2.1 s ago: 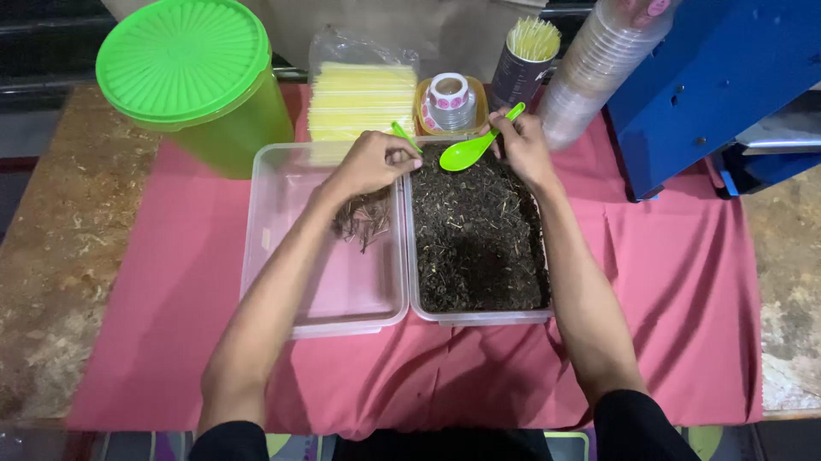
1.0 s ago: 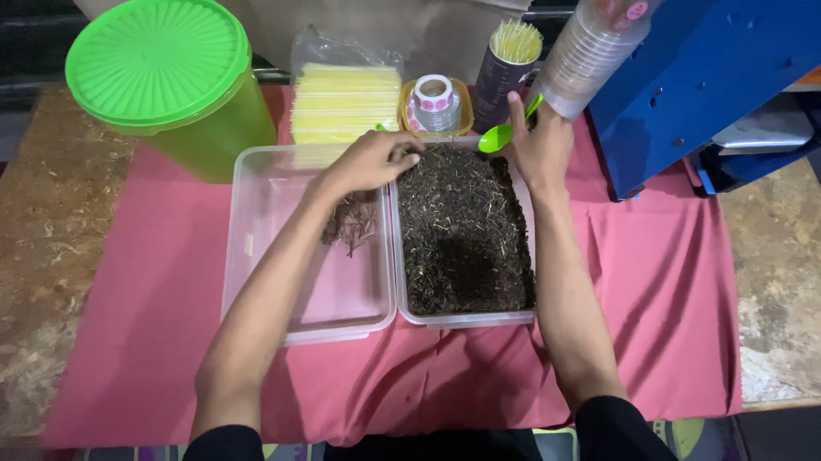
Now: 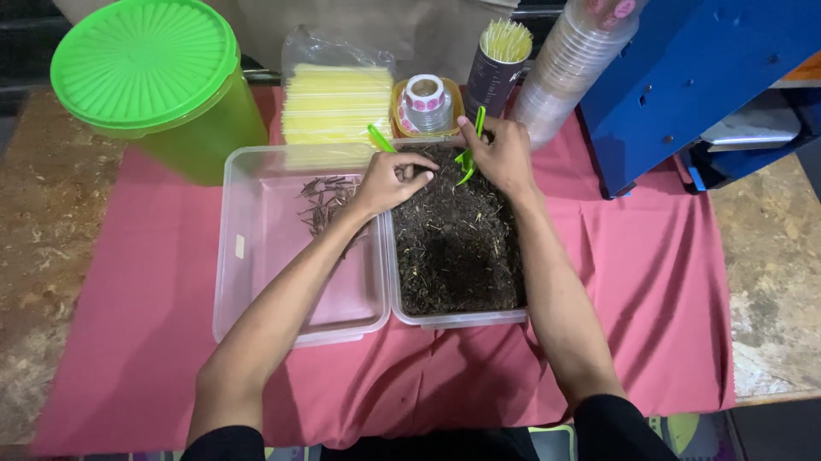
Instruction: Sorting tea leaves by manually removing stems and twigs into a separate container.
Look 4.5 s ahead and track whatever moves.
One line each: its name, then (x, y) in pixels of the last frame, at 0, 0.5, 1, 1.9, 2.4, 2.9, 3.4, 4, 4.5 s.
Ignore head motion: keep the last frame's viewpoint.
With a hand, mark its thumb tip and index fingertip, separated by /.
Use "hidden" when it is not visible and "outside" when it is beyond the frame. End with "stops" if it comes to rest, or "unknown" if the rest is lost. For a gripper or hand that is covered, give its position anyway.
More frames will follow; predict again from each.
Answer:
green plastic spoon: (471, 154) (467, 150) (471, 144) (471, 146) (477, 146) (495, 189) (473, 152) (496, 146) (477, 163)
left hand: (428, 179)/(436, 168) (425, 183)/(436, 173) (409, 171)/(419, 171) (428, 197)/(437, 181) (425, 198)/(432, 188) (428, 183)/(427, 172) (423, 175)/(427, 162) (416, 169)/(419, 158) (420, 171)/(421, 156)
right hand: (458, 124)/(469, 146) (456, 124)/(463, 144) (460, 118)/(471, 139) (462, 120)/(474, 138) (468, 121)/(486, 139) (472, 168)/(487, 178) (460, 122)/(480, 147) (496, 129)/(505, 128) (453, 148)/(468, 157)

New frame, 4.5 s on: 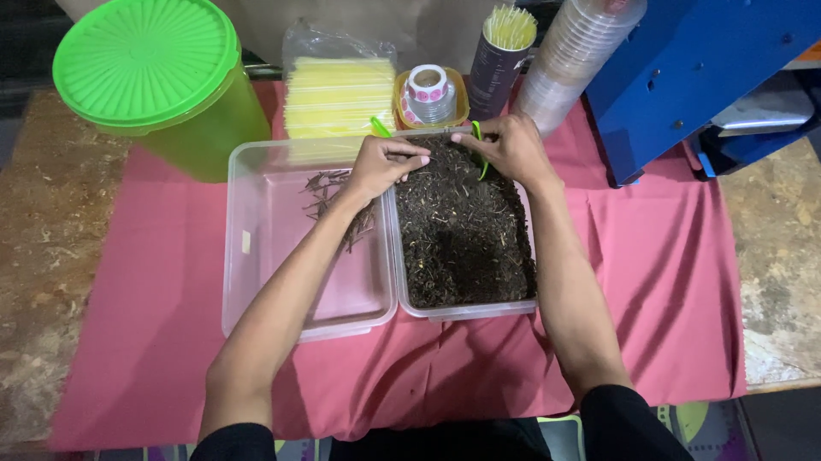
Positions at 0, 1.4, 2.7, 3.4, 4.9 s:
green plastic spoon: (484, 154) (500, 161) (477, 135) stops
left hand: (426, 163)/(427, 147) (430, 166)/(431, 158) (439, 154)/(444, 144) (451, 160)/(458, 150) (461, 152)/(462, 150)
right hand: (459, 139)/(474, 147) (484, 133)/(494, 136) (477, 101)/(480, 127) stops

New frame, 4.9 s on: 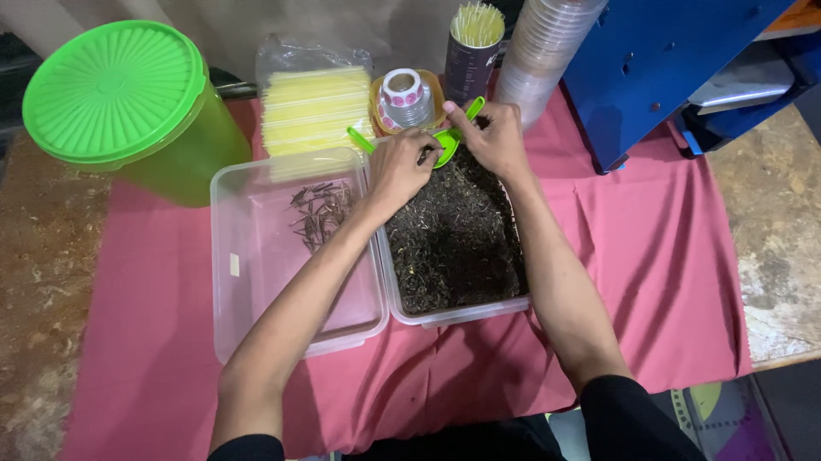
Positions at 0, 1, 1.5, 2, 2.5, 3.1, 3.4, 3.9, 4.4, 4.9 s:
green plastic spoon: (453, 136) (454, 134) (478, 134) (474, 144) (462, 139) (462, 132) (451, 139) (444, 144) stops
left hand: (439, 154)/(440, 152) (437, 143)/(437, 141) (431, 142)/(433, 135) (433, 155)/(437, 141) (440, 150)/(445, 138) (430, 149)/(438, 135) (422, 158)/(429, 143) (382, 170)/(387, 159) (339, 199)/(344, 190) (330, 224)/(336, 219)
right hand: (443, 107)/(452, 127) (445, 107)/(453, 127) (468, 106)/(488, 124) (461, 120)/(475, 123) (450, 113)/(469, 133) (456, 119)/(466, 122) (447, 107)/(465, 132) (443, 111)/(459, 138) stops

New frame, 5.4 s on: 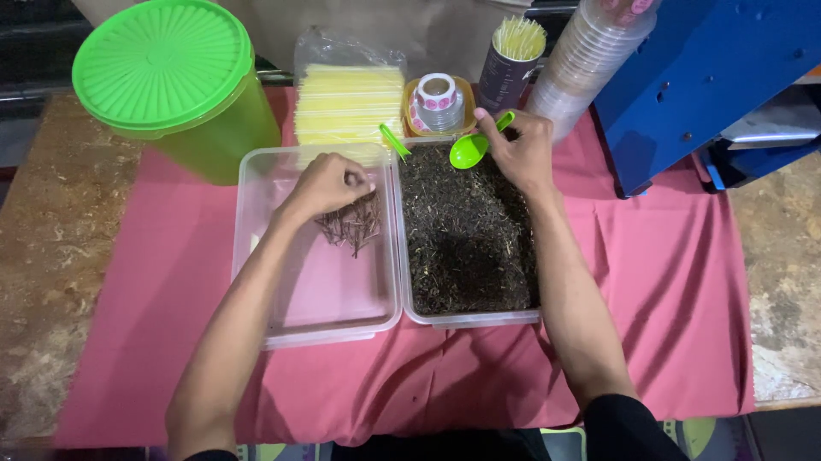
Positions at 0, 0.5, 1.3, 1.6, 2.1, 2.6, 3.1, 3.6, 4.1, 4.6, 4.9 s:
green plastic spoon: (477, 145) (466, 132) (465, 141) (475, 133) (481, 147) (486, 149) (515, 148) (498, 206) (484, 161) (465, 138) (455, 139)
left hand: (370, 189)/(369, 187) (420, 167)/(408, 175) (422, 152)/(409, 173) (426, 156)/(406, 178) (423, 153)/(409, 176) (425, 157)/(422, 169) (434, 166)/(429, 179) (431, 162)/(426, 178) (429, 160)/(427, 174) (422, 156)/(424, 170) (420, 153)/(420, 168)
right hand: (476, 111)/(486, 138) (468, 120)/(469, 120) (469, 125)/(468, 133) (481, 114)/(481, 126) (494, 110)/(494, 136) (495, 115)/(505, 139) (512, 114)/(531, 133) (478, 190)/(492, 202) (470, 128)/(480, 152) (465, 130)/(466, 129) (455, 138)/(450, 132)

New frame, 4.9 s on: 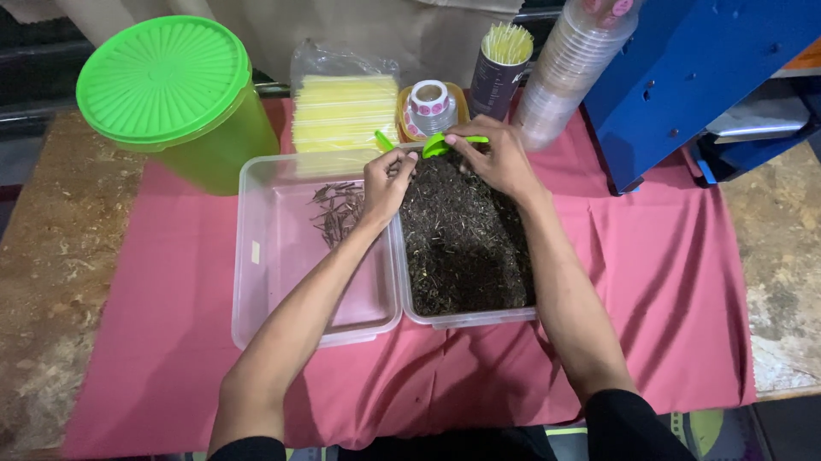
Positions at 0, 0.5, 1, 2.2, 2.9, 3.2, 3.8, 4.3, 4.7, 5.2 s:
green plastic spoon: (448, 142) (468, 158) (448, 144) (482, 131) (486, 153) (483, 153) (485, 156) (477, 158) (474, 158) (462, 160)
left hand: (415, 156)/(416, 171) (413, 154)/(414, 168) (382, 137)/(394, 160) (399, 142)/(405, 174) (431, 181)/(428, 183) (433, 185)/(433, 181) (436, 189)/(438, 183) stops
right hand: (448, 140)/(443, 135) (468, 145)/(466, 157) (454, 147)/(448, 143) (484, 121)/(480, 129) (500, 112)/(512, 145) (495, 120)/(512, 148) (493, 123)/(514, 151) (482, 128)/(498, 149) (476, 133)/(488, 148) (460, 144)/(466, 145)

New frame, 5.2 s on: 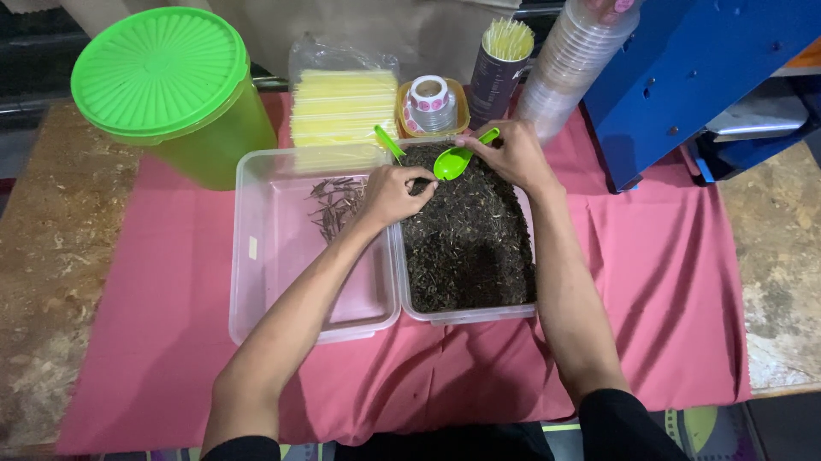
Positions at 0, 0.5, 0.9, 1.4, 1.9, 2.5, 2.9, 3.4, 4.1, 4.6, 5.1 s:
green plastic spoon: (462, 156) (464, 158) (479, 158) (475, 162) (468, 161) (465, 163) (476, 155) (482, 167) (474, 172) (471, 170) (461, 150)
thin dark tea twig: hidden hidden hidden hidden hidden hidden hidden (459, 190) (458, 192) (457, 187) (438, 166)
left hand: (434, 188)/(437, 183) (435, 189)/(438, 184) (435, 192)/(438, 187) (436, 194)/(439, 188) (437, 193)/(440, 185) (433, 193)/(441, 187) (430, 187)/(439, 164) (431, 199)/(445, 196) (429, 201)/(441, 199) (430, 201)/(444, 196) (429, 182)/(441, 157)
right hand: (460, 140)/(466, 140) (471, 144)/(473, 143) (474, 122)/(491, 149) (475, 130)/(497, 153) (469, 132)/(487, 154) (468, 134)/(487, 154) (478, 126)/(485, 148) (487, 131)/(503, 156) (476, 138)/(491, 156) (471, 142)/(490, 161) (462, 126)/(469, 146)

